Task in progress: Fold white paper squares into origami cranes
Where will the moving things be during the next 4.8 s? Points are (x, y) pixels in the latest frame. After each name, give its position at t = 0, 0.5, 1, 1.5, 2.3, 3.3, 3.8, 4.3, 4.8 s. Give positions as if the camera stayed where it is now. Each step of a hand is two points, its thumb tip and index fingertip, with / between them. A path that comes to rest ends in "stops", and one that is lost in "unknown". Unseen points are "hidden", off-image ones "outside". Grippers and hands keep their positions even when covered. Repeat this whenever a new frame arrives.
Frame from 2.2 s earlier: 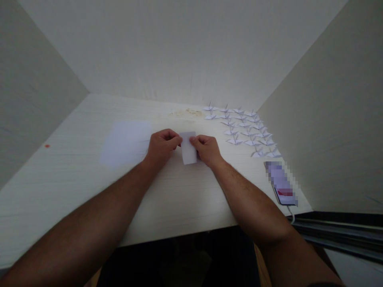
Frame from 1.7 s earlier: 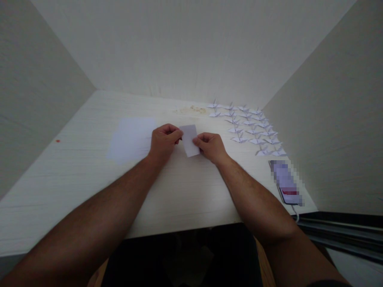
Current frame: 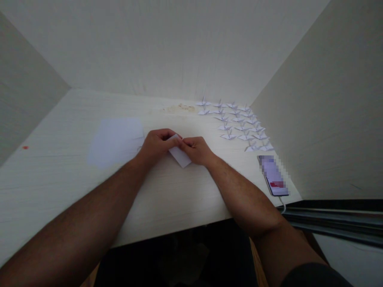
folded white origami paper: (179, 151) (177, 150) (173, 140) (176, 144) (177, 139) (174, 142) (178, 145) (181, 147) (182, 147)
left hand: (181, 139)/(180, 138) (177, 136)/(176, 139) (163, 127)/(160, 132) (174, 133)/(172, 135) (161, 125)/(161, 128) (173, 135)/(169, 134) (176, 138)/(175, 139) (178, 141)/(178, 140) (178, 141)/(179, 141)
right hand: (176, 141)/(188, 152) (176, 141)/(188, 152) (184, 135)/(187, 148) (180, 141)/(185, 150) (183, 137)/(189, 147) (178, 145)/(181, 146) (181, 141)/(186, 142) stops

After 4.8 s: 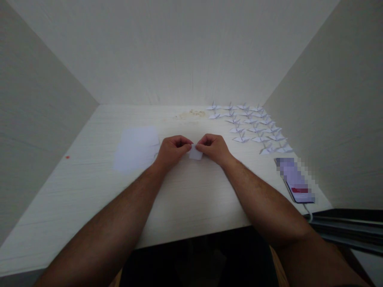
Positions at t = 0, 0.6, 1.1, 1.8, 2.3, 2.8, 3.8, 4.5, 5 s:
folded white origami paper: (195, 151) (195, 152) (195, 152) (193, 144) (192, 146) (193, 145) (192, 147) (192, 146) (195, 144)
left hand: (191, 146)/(192, 146) (191, 146)/(192, 146) (192, 145)/(191, 146) (187, 139)/(186, 141) (187, 140)/(186, 143) (187, 138)/(185, 141) (186, 141)/(185, 143) (188, 141)/(185, 141) (188, 141)/(188, 141)
right hand: (195, 146)/(199, 147) (196, 146)/(200, 148) (196, 146)/(199, 148) (192, 144)/(196, 138) (195, 141)/(197, 146) (196, 140)/(198, 147) (198, 146)/(200, 153) (199, 146)/(200, 151) (201, 148)/(202, 151)

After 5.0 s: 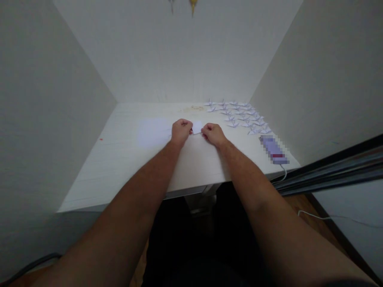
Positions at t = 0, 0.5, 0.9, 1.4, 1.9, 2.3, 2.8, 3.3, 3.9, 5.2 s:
folded white origami paper: (197, 128) (197, 126) (197, 125) (197, 127) (196, 127) (197, 126) (197, 129) (196, 125) (198, 130) (194, 135)
right hand: (201, 130)/(203, 133) (201, 128)/(202, 130) (200, 128)/(201, 131) (199, 129)/(200, 133) (196, 129)/(200, 133) (198, 124)/(201, 130) (199, 124)/(200, 132) (191, 132)/(193, 121) (201, 123)/(201, 129) (199, 128)/(195, 127)

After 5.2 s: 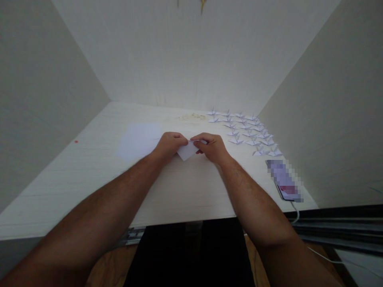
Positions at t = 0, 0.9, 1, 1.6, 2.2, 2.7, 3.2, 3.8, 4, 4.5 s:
right hand: (194, 143)/(190, 141) (198, 146)/(194, 145) (198, 145)/(194, 144) (195, 147)/(193, 144) (194, 141)/(198, 142) (195, 144)/(197, 145) (196, 144)/(197, 148) (195, 145)/(196, 149) (194, 146)/(195, 151) (192, 146)/(195, 153)

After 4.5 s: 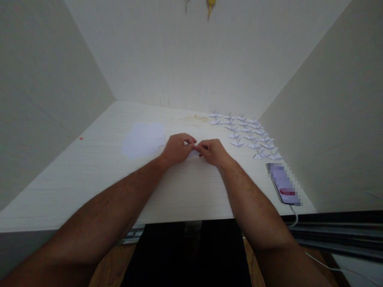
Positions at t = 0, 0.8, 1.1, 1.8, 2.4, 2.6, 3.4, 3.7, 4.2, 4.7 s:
folded white origami paper: (192, 153) (188, 147) (193, 142) (197, 148) (196, 149) (193, 150) stops
left hand: (195, 145)/(194, 148) (189, 138)/(191, 139) (192, 143)/(190, 141) (193, 147)/(192, 147) (191, 147)/(190, 149) (189, 145)/(188, 147) (191, 143)/(188, 145) (195, 146)/(191, 146) (194, 145)/(190, 146) (196, 147)/(192, 149)
right hand: (194, 146)/(197, 154) (199, 142)/(204, 154) (198, 139)/(200, 153) (199, 143)/(199, 148) (198, 144)/(196, 148) (197, 145)/(193, 142) (201, 146)/(197, 144) (200, 146)/(197, 145) (197, 148)/(195, 145) (198, 146)/(196, 140)

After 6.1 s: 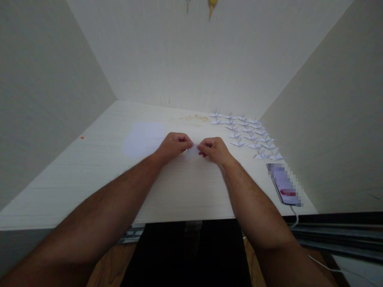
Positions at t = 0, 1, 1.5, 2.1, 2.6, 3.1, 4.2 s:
folded white origami paper: (193, 151) (191, 152) (191, 151) (195, 146) (195, 143) (195, 143) (199, 142)
left hand: (194, 144)/(190, 148) (193, 145)/(191, 147) (190, 144)/(189, 145) (193, 144)/(195, 141) (197, 149)/(196, 142) (197, 150)/(196, 141) (194, 144)/(195, 137)
right hand: (197, 146)/(198, 152) (197, 145)/(199, 156) (197, 145)/(199, 154) (195, 144)/(198, 145) (195, 146)/(198, 145) (195, 145)/(198, 146) (203, 142)/(205, 140)

